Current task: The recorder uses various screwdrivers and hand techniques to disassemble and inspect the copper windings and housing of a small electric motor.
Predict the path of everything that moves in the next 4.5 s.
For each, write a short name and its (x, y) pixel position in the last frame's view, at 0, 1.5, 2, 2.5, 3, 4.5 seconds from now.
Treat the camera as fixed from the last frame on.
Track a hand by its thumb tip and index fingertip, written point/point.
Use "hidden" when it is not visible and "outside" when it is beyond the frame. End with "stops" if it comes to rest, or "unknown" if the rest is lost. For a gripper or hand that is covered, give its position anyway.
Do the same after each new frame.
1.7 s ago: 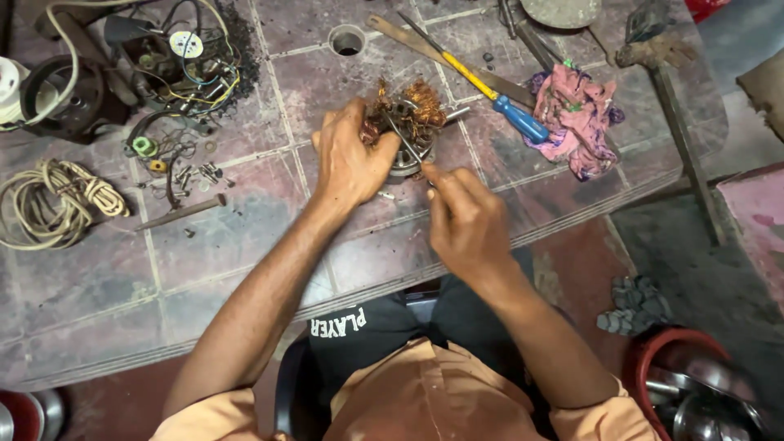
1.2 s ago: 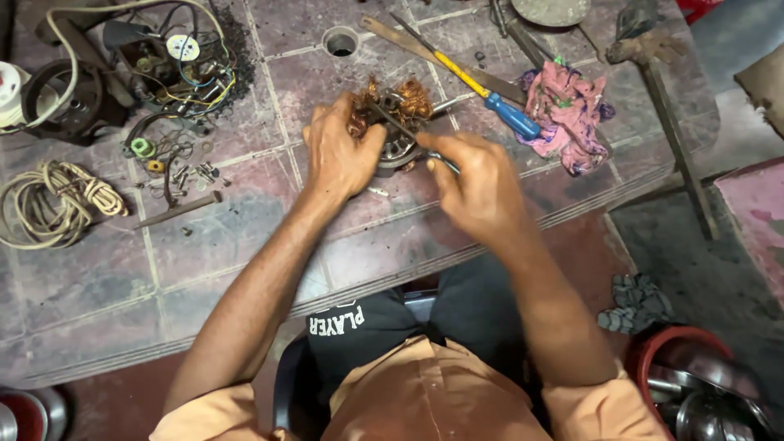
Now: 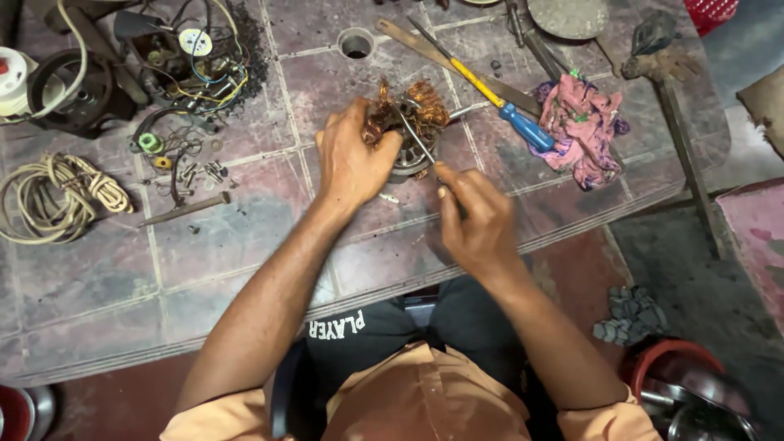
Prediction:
small electric motor with copper windings: (403, 132) (402, 141) (402, 147) (386, 162) (390, 163) (394, 174)
black-handled screwdriver: (440, 173) (442, 177) (442, 165) (469, 184) (450, 189) (465, 117)
left hand: (392, 135)/(369, 105) (384, 142)/(370, 105) (388, 144)/(384, 114) (378, 146)/(384, 123) (372, 154)/(389, 125) (374, 164)/(394, 135)
right hand: (447, 187)/(440, 164) (451, 188)/(445, 167) (434, 174)/(432, 147) (479, 193)/(474, 177) (458, 203)/(456, 187) (468, 132)/(473, 107)

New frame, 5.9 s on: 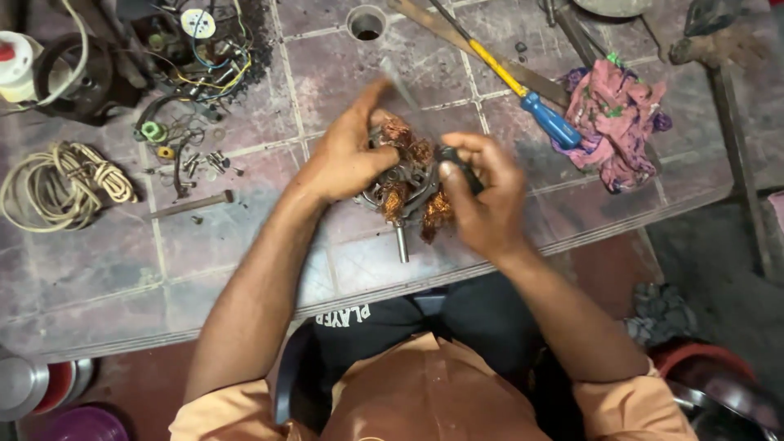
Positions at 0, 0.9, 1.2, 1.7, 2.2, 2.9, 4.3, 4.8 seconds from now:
small electric motor with copper windings: (402, 178) (407, 176) (403, 171) (405, 161) (406, 161) (408, 158) (393, 160) (391, 160)
black-handled screwdriver: (441, 147) (497, 202) (479, 212) (489, 217) (468, 203) (491, 202) (484, 212) (468, 207)
left hand: (389, 153)/(396, 85) (392, 145)/(413, 124) (393, 142)/(411, 123) (389, 134)/(404, 112) (391, 134)/(407, 108) (388, 140)/(406, 112) (378, 136)/(395, 110) (375, 138)/(398, 112)
right hand: (445, 173)/(445, 151) (516, 216)/(502, 198) (486, 230)/(481, 208) (502, 233)/(503, 202) (481, 220)/(473, 194) (502, 214)/(511, 184) (496, 229)/(500, 202) (480, 221)/(479, 197)

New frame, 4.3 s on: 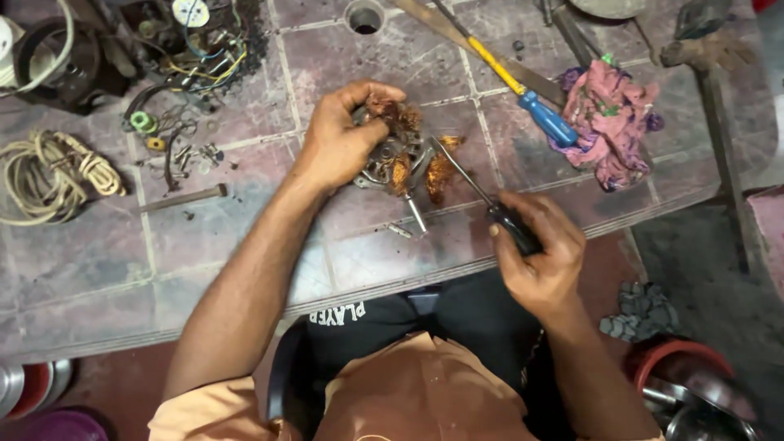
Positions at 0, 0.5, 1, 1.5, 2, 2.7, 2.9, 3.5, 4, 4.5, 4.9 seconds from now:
small electric motor with copper windings: (396, 151) (395, 151) (389, 143) (398, 150) (398, 149) (401, 149) (407, 154) (392, 135) (390, 138) (393, 133) (420, 172)
black-handled screwdriver: (491, 203) (476, 198) (458, 183) (476, 191) (471, 203) (451, 174) (475, 183) (508, 194) (493, 187) (471, 191) (483, 186)
left hand: (381, 127)/(399, 100) (378, 128)/(402, 102) (373, 124)/(394, 94) (381, 127)/(401, 99) (383, 127)/(402, 98) (380, 129)/(398, 100) (387, 136)/(403, 102) (396, 121)/(419, 100) (388, 107)/(413, 100) (411, 136)/(412, 105) (436, 179)/(447, 143)
right hand: (503, 220)/(509, 192) (487, 212)/(487, 188) (463, 197)/(464, 180) (482, 200)/(483, 178) (477, 216)/(475, 195) (458, 197)/(458, 175) (477, 203)/(488, 176) (518, 207)/(521, 187) (504, 199)/(506, 181) (472, 206)/(477, 189) (473, 205)/(484, 186)

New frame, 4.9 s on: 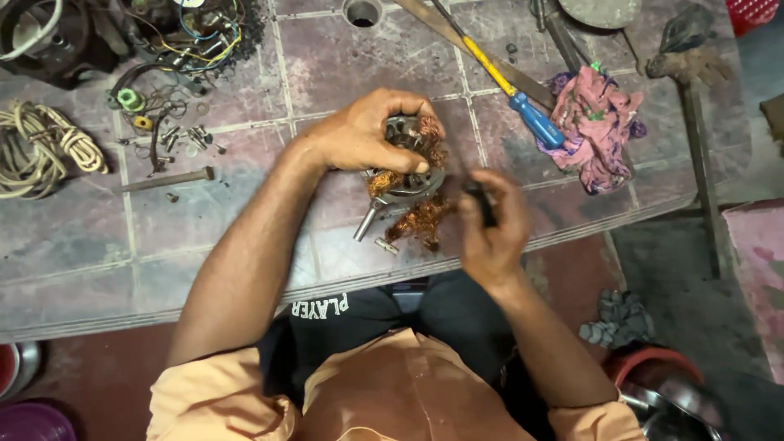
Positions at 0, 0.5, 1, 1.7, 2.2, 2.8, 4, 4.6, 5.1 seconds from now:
black-handled screwdriver: (468, 180) (503, 196) (491, 210) (466, 150) (465, 144) (469, 136) stops
left hand: (423, 170)/(436, 137) (420, 168)/(432, 138) (409, 159)/(433, 135) (426, 168)/(433, 139) (427, 171)/(431, 143) (425, 161)/(432, 142) (437, 169)/(433, 143) (421, 170)/(438, 136) (433, 154)/(431, 132)
right hand: (458, 198)/(469, 180) (511, 221)/(519, 194) (491, 229)/(504, 202) (426, 174)/(460, 147) (440, 173)/(461, 140) (446, 166)/(461, 134) (440, 168)/(459, 128) (442, 177)/(455, 134) (448, 155)/(459, 138)

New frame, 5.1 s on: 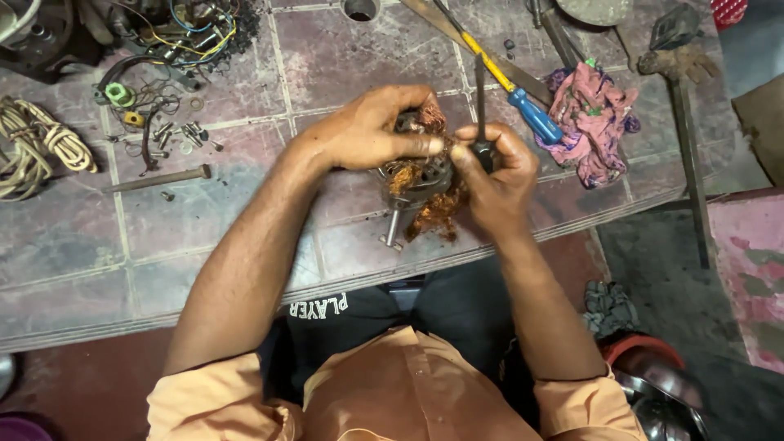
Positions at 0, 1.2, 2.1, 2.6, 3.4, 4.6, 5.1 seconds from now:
small electric motor with copper windings: (418, 163) (419, 149) (390, 107) (373, 93) (378, 78) (376, 60) (389, 50)
black-handled screwdriver: (481, 132) (510, 126) (490, 135) stops
left hand: (440, 152)/(437, 129) (451, 193)/(403, 90) (367, 152)/(401, 46) (326, 113)/outside (401, 59)/outside outside outside
right hand: (452, 152)/(463, 135) (508, 134)/(515, 110) (410, 160)/(432, 99) (464, 141)/(459, 125) (440, 68)/(429, 65) (409, 46)/(403, 62) (481, 134)/(491, 120)

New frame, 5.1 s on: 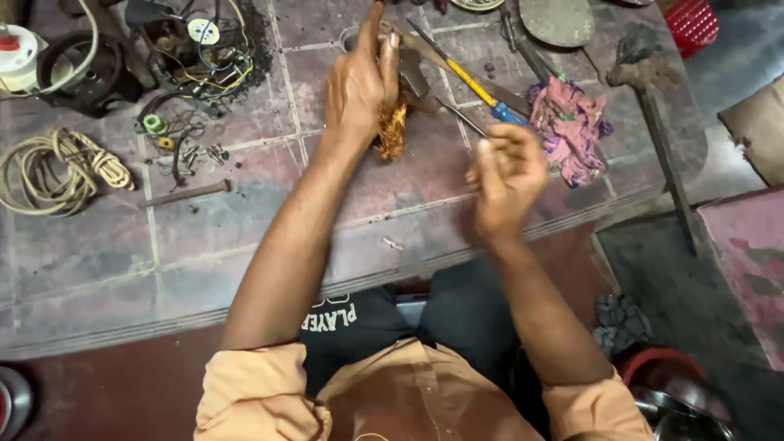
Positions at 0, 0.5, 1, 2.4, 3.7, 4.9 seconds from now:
small electric motor with copper windings: (399, 81) (394, 94) (383, 85) (409, 76) (412, 99) (414, 100)
left hand: (391, 38)/(373, 4) (409, 46)/outside (381, 37)/outside (393, 40)/(405, 32) (380, 49)/(390, 71) (408, 76)/(399, 77)
right hand: (484, 143)/(492, 131) (415, 113)/(399, 84) (395, 79)/(397, 80) (367, 121)/(374, 133) (495, 86)/(497, 68) (409, 129)/(442, 45)

